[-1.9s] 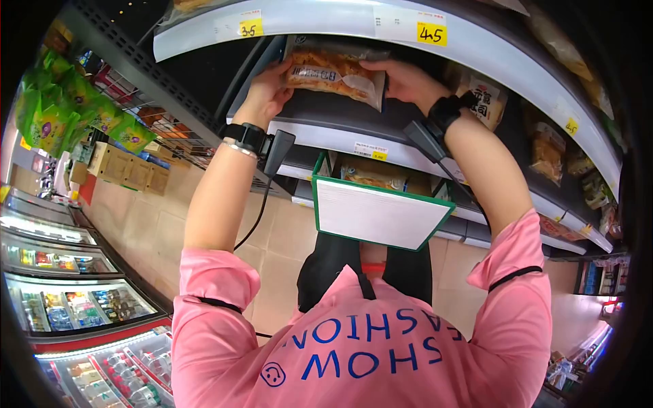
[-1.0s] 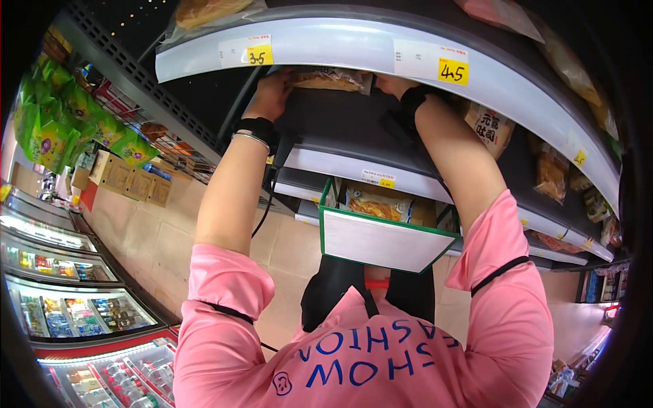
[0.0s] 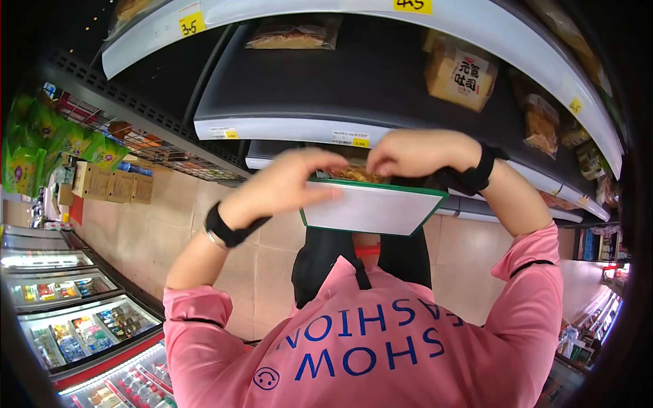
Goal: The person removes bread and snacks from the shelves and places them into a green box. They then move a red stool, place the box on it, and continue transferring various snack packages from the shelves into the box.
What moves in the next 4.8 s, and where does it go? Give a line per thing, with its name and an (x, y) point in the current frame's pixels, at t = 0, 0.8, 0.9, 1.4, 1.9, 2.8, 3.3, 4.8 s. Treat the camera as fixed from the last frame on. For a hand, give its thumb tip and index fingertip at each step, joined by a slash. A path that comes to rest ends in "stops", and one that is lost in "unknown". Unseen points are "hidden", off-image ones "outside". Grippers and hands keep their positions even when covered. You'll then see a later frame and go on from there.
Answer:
clear bag of sliced bread: hidden (358, 251) (360, 248) (367, 251) (357, 224) (279, 69) (290, 45) (285, 39)
clear bag of sliced bread: (352, 174) (352, 174) (352, 174) (352, 174) (352, 174) (352, 174) (352, 174) (352, 210)
green cardboard box: (371, 196) (374, 225) (376, 222) (375, 223) (370, 221) (372, 214) stops
left hand: (337, 193)/(342, 166) (335, 278)/(334, 270) (338, 275)/(337, 265) (345, 270)/(341, 256) (328, 220)/(318, 172) (232, 78)/(243, 76) (259, 49)/(249, 57) (328, 231)/(332, 211)
right hand: (383, 173)/(374, 171) (377, 246)/(379, 228) (374, 248)/(377, 232) (361, 243)/(356, 239) (382, 221)/(385, 214) (331, 52)/(335, 53) (315, 16)/(317, 13) (363, 216)/(358, 202)

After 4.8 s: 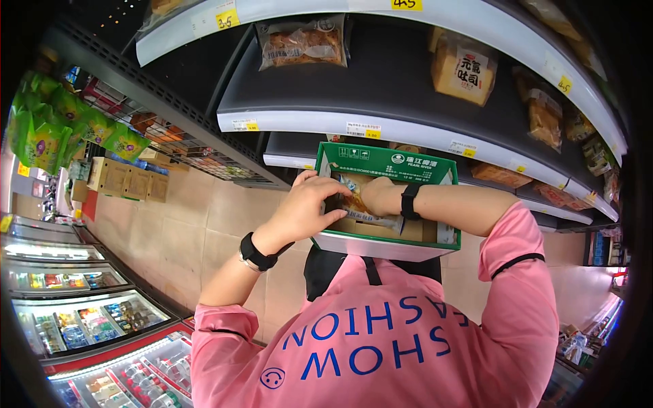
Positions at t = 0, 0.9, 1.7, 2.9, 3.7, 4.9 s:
clear bag of sliced bread: (365, 203) (387, 203) (297, 82) (301, 67) (338, 62) (338, 62)
green cardboard box: (388, 202) (391, 201) (392, 199) (392, 199) (405, 202) (471, 223)
left hand: (341, 214)/(346, 195) (342, 214)/(332, 146) (267, 88)/(271, 80) (268, 78)/(250, 66) (330, 187)/(318, 187) (407, 206)/(396, 202)
right hand: (376, 209)/(371, 195) (391, 212)/(377, 175) (326, 69)/(339, 29) (334, 69)/(343, 62) (456, 196)/(467, 189) (511, 237)/(518, 239)

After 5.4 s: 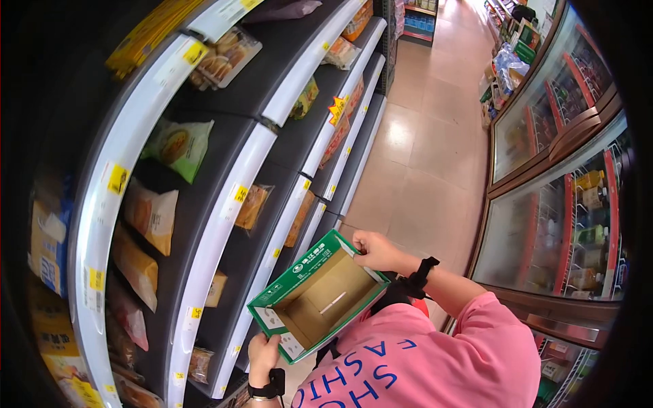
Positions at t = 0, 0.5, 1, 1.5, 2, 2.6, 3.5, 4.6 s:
green cardboard box: (319, 296) (367, 225) (380, 240) (449, 202) (473, 185) (421, 146) (434, 150) (418, 97)
red plastic stool: (418, 306) (418, 306) (418, 306) hidden hidden hidden (405, 316) (430, 292)
left hand: (277, 337)/(276, 338) (312, 279)/(307, 281) (309, 279)/(306, 280) (397, 248)/(387, 254) (448, 209)/(438, 222) (381, 168)/(372, 180) (408, 283)/(403, 287) (454, 265)/(455, 284)
right hand: (357, 256)/(363, 249) (407, 183)/(414, 176) (437, 206)/(444, 201) (485, 174)/(490, 169) (499, 165)/(501, 161) (464, 120)/(461, 118) (460, 118)/(459, 122) (437, 73)/(437, 75)

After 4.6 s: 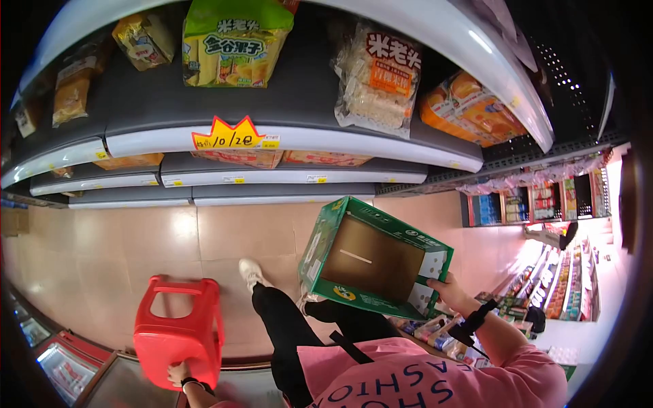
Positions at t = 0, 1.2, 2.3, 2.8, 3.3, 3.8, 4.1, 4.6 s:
green cardboard box: (375, 259) (366, 229) (318, 260) (319, 277) (300, 249) (299, 224) (302, 217) (301, 218)
red plastic stool: (179, 333) (268, 304) hidden hidden hidden hidden hidden hidden
yellow snack bag: (145, 40) (145, 40) (145, 40) (145, 40) (145, 40) (145, 40) (162, 44) (112, 83)
left hand: (185, 360)/(170, 366) (294, 337)/(297, 333) (258, 270)/(233, 231) (243, 286)/(221, 248) (231, 245)/(210, 219) (124, 65)/(110, 56) (151, 10)/(139, 8) (58, 92)/(68, 86)
right hand: (427, 282)/(424, 281) (428, 207)/(419, 202) (383, 255)/(375, 251) (389, 256)/(387, 257) (359, 225)/(364, 215) (365, 206)/(365, 185) (367, 200)/(368, 187) (370, 200)/(368, 190)

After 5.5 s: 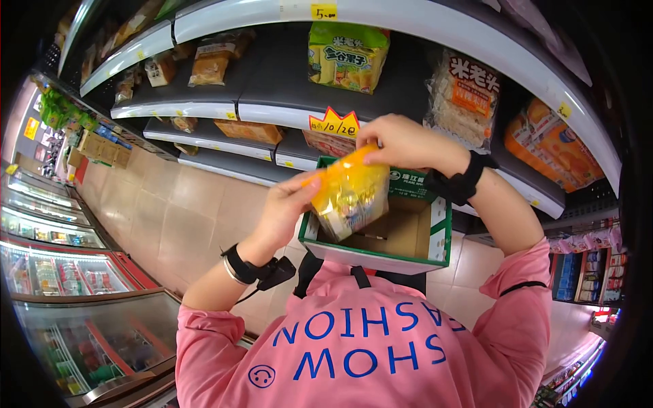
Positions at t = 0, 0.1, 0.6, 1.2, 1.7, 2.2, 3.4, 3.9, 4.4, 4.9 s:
green cardboard box: (380, 219) (380, 219) (355, 206) (379, 225) (384, 216) stops
yellow snack bag: (350, 194) (352, 205) (333, 214) (339, 229) (342, 209) stops
green snack bag: (347, 57) (347, 57) (347, 57) (347, 57) (347, 57) (346, 63) (417, 212) (392, 224) (382, 218) (382, 218)
left hand: (317, 181)/(328, 176) (321, 196)/(330, 190) (315, 225)/(313, 211) (321, 208)/(319, 173) (304, 74)/(289, 56) (320, 39)/(308, 30) (385, 237)/(378, 231) (373, 243)/(364, 240) (353, 174)/(347, 169) (315, 20)/(313, 15)
right hand: (370, 162)/(366, 150) (367, 175)/(364, 166) (339, 197)/(337, 193) (342, 207)/(338, 204) (380, 49)/(391, 37) (374, 34)/(384, 30) (427, 192)/(426, 185) (389, 204)/(387, 199) (382, 171)/(376, 166) (392, 24)/(399, 10)

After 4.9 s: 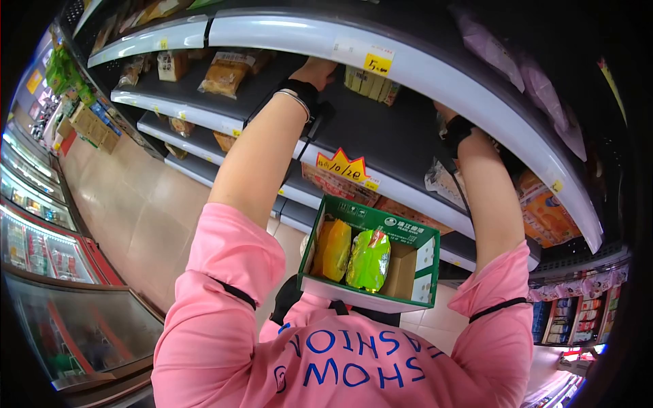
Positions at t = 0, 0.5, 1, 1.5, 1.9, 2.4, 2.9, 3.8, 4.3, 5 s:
green snack bag: (371, 84) (372, 89) (379, 118) (425, 200) (432, 257) (421, 267) (407, 267) stops
clear and orange bag of rice snack bars: (445, 181) (445, 181) (445, 181) (445, 181) (445, 181) (445, 181) (445, 181) (445, 181) (469, 165) (442, 204)
left hand: (346, 57)/(343, 50) (352, 58)/(350, 50) (351, 92)/(344, 89) (396, 197)/(391, 193) (377, 276)/(378, 262) (370, 298)/(366, 279) (359, 308)/(358, 280) (420, 197)/(416, 171) (456, 173)/(441, 150) (368, 183)/(369, 179)
right hand: (418, 79)/(427, 66) (393, 77)/(399, 65) (406, 96)/(404, 94) (459, 154)/(443, 145) (451, 228)/(440, 225) (421, 244)/(413, 245) (413, 256)/(404, 241) (483, 180)/(499, 168) (476, 179)/(474, 183) (471, 227)/(462, 188)

